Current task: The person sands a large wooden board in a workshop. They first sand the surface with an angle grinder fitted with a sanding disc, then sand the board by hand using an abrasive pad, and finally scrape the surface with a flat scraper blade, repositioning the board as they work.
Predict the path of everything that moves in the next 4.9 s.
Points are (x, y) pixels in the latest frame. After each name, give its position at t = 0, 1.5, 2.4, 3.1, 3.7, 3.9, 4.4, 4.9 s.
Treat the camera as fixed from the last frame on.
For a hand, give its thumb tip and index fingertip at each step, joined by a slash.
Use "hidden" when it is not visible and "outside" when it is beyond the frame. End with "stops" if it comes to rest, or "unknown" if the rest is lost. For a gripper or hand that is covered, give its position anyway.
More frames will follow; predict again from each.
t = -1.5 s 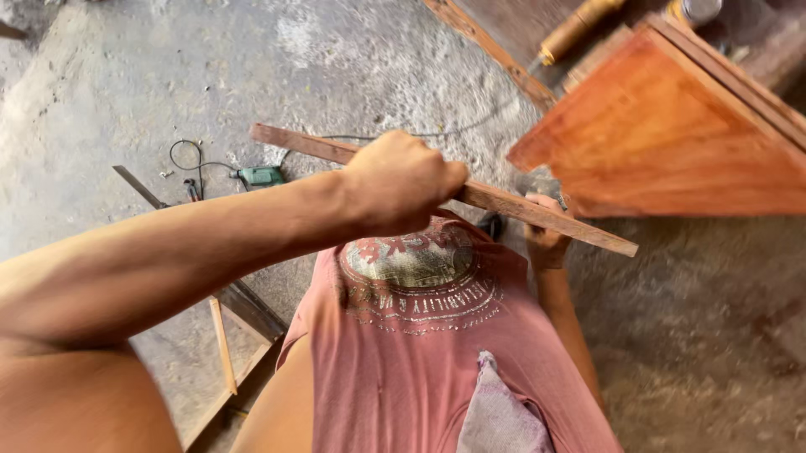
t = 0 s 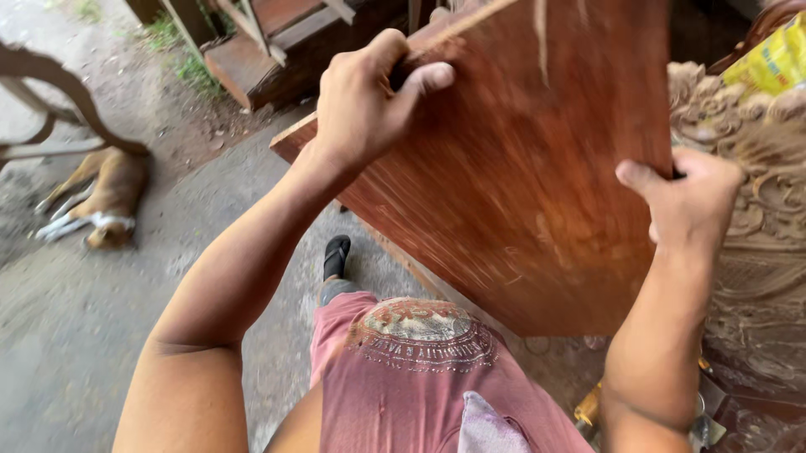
large reddish wooden board: (516, 170) (519, 184) (467, 141) stops
gray abrasive pad: hidden (553, 265) (440, 209) (484, 234) (414, 219) (414, 216) hidden hidden
left hand: (447, 72)/(401, 73) (397, 46)/(381, 63) (424, 198)/(430, 204) (411, 194)/(428, 191) (408, 208)/(408, 208) (407, 210)/(409, 206) (481, 162)/(492, 130) (477, 161)/(487, 129)
right hand: (621, 169)/(638, 162) (551, 268)/(548, 275) (454, 205)/(460, 208) (503, 237)/(495, 235) (454, 228)/(436, 216) (429, 223)/(417, 206) (559, 299)/(583, 293) (543, 300)/(555, 290)

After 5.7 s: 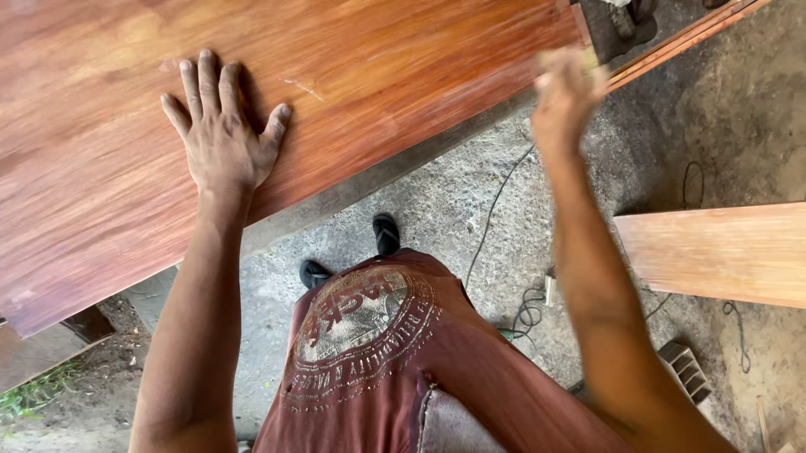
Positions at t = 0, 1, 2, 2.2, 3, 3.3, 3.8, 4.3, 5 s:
large reddish wooden board: (258, 107) (286, 79) (395, 74) (392, 84) (343, 97) stops
yellow angle grinder: (550, 50) (550, 50) (550, 50) (534, 30) (710, 35) (642, 77) (613, 77) (608, 79) (603, 126)
gray abrasive pad: hidden (541, 103) (515, 37) (515, 37) hidden hidden hidden hidden hidden
left hand: (287, 103)/(225, 61) (430, 160)/(448, 100) (481, 132)/(488, 121) (481, 124)/(492, 120) (658, 163)/(628, 137) (624, 191)/(577, 167) (584, 207)/(632, 178) (591, 205)/(620, 182) (435, 140)/(403, 68)
right hand: (549, 65)/(550, 42) (567, 77)/(560, 79) (521, 50)/(556, 28) (514, 49)/(549, 20) (716, 74)/(674, 37) (608, 98)/(625, 76) (589, 93)/(592, 84) (577, 96)/(580, 93) (584, 153)/(580, 137)

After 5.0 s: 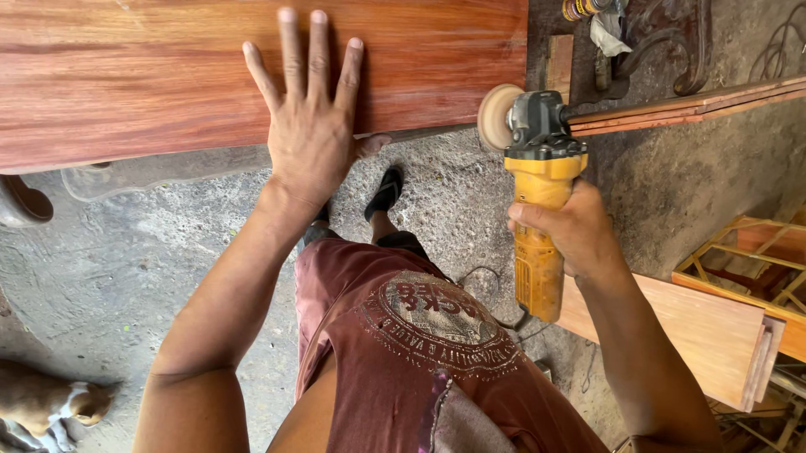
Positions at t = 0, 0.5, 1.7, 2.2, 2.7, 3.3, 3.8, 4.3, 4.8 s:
yellow angle grinder: (542, 189) (549, 192) (520, 193) (576, 181) (606, 11) outside outside outside (384, 27)
left hand: (371, 137)/(352, 40) (374, 142)/(354, 42) (372, 152)/(353, 51) (372, 152)/(351, 53) (372, 149)/(349, 46) (376, 146)/(352, 48) (469, 170)/(457, 78) (458, 180)/(447, 137) (409, 200)/(385, 161)
right hand: (514, 213)/(517, 192) (519, 210)/(523, 189) (494, 218)/(495, 187) (547, 196)/(553, 172) (578, 25)/(576, 18) outside (539, 13)/outside (422, 24)/(425, 4) (347, 59)/(348, 13)

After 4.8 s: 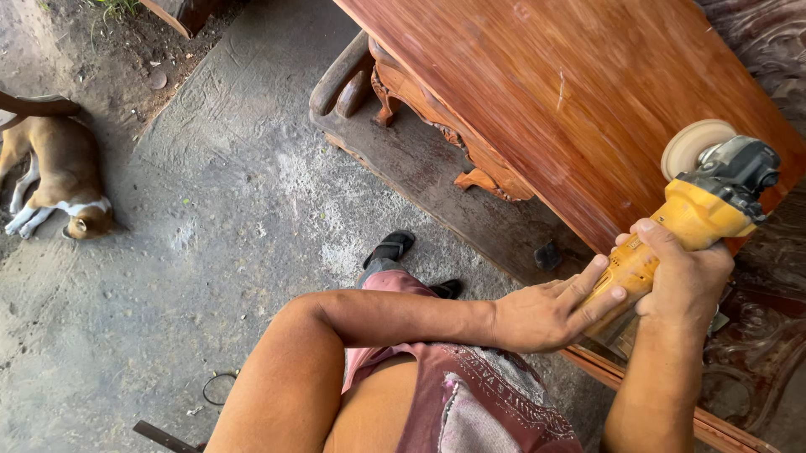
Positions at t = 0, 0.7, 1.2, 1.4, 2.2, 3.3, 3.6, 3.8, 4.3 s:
large reddish wooden board: (579, 107) (579, 107) (534, 56) (532, 34) (511, 7) outside (512, 2) stops
yellow angle grinder: (680, 229) (655, 256) (556, 123) (476, 19) outside outside outside outside outside
left hand: (582, 321)/(617, 287) (455, 166)/(448, 121) outside outside (315, 21)/(306, 30) stops
right hand: (646, 224)/(663, 207) (625, 246)/(640, 236) (525, 126)/(544, 105) (443, 23)/(464, 12) outside outside outside outside outside

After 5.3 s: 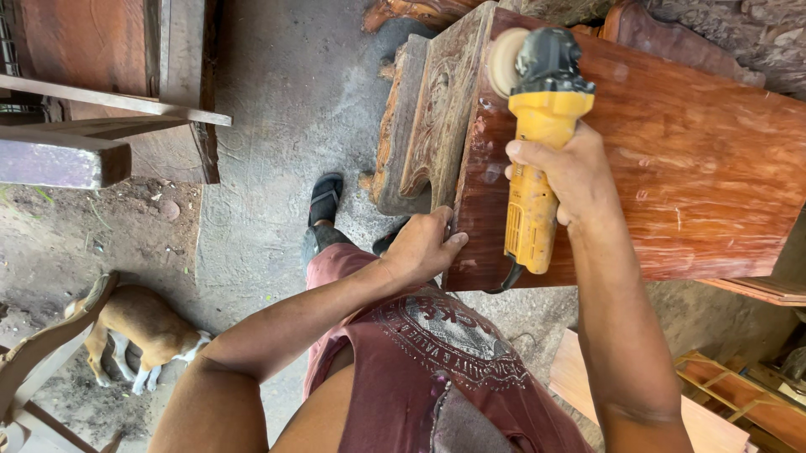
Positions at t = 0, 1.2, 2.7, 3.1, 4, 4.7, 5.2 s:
large reddish wooden board: (632, 164) (625, 170) (619, 172) (610, 166) (512, 111) stops
yellow angle grinder: (544, 138) (528, 192) (536, 175) (576, 210) (694, 392) outside (794, 406)
left hand: (466, 235)/(447, 231) (463, 238)/(445, 231) (458, 236)/(439, 232) (458, 228)/(441, 202) (574, 400)/(631, 409) outside/(687, 423) (728, 330)/(735, 292)
right hand: (515, 147)/(524, 126) (504, 208)/(509, 175) (505, 188)/(514, 161) (547, 217)/(558, 197) (672, 382)/(679, 372) outside/(777, 446) (757, 394)/(768, 388)

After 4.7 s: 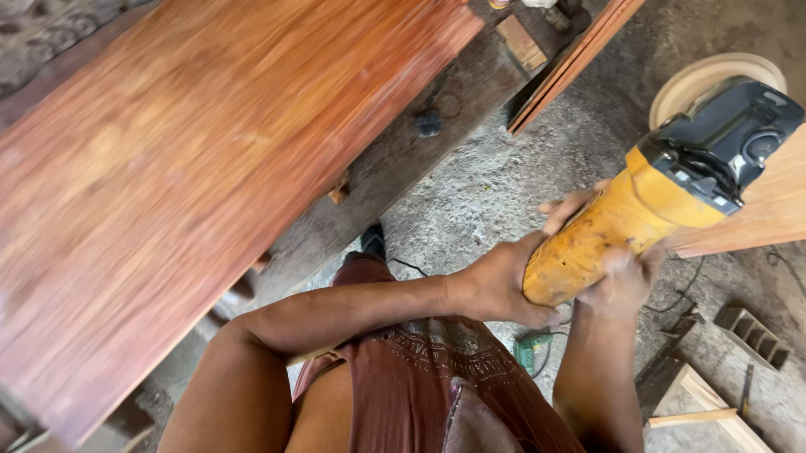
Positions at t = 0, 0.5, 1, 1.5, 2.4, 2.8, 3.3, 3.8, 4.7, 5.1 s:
large reddish wooden board: (201, 176) (201, 176) (259, 142) (302, 91) (302, 91) (302, 91) (302, 91) (302, 91) (353, 97) (349, 97)
yellow angle grinder: (655, 201) (663, 81) outside outside (522, 4) (518, 12) outside outside (484, 50) (477, 47)
left hand: (551, 321)/(557, 247) (507, 105)/(480, 65) (468, 55)/(429, 15) (579, 27)/(535, 28) (367, 68)/(351, 62) (369, 81)/(351, 69) (368, 82)/(352, 72) (601, 53)/(560, 34) (393, 30)/(357, 30) (395, 11)/(354, 19)
right hand: (607, 246)/(602, 182) (606, 122)/(621, 97) (562, 45)/(575, 14) outside (520, 28)/(507, 24) (513, 36)/(501, 30) (527, 11)/(518, 4) outside (478, 67)/(497, 37) (472, 66)/(489, 29)

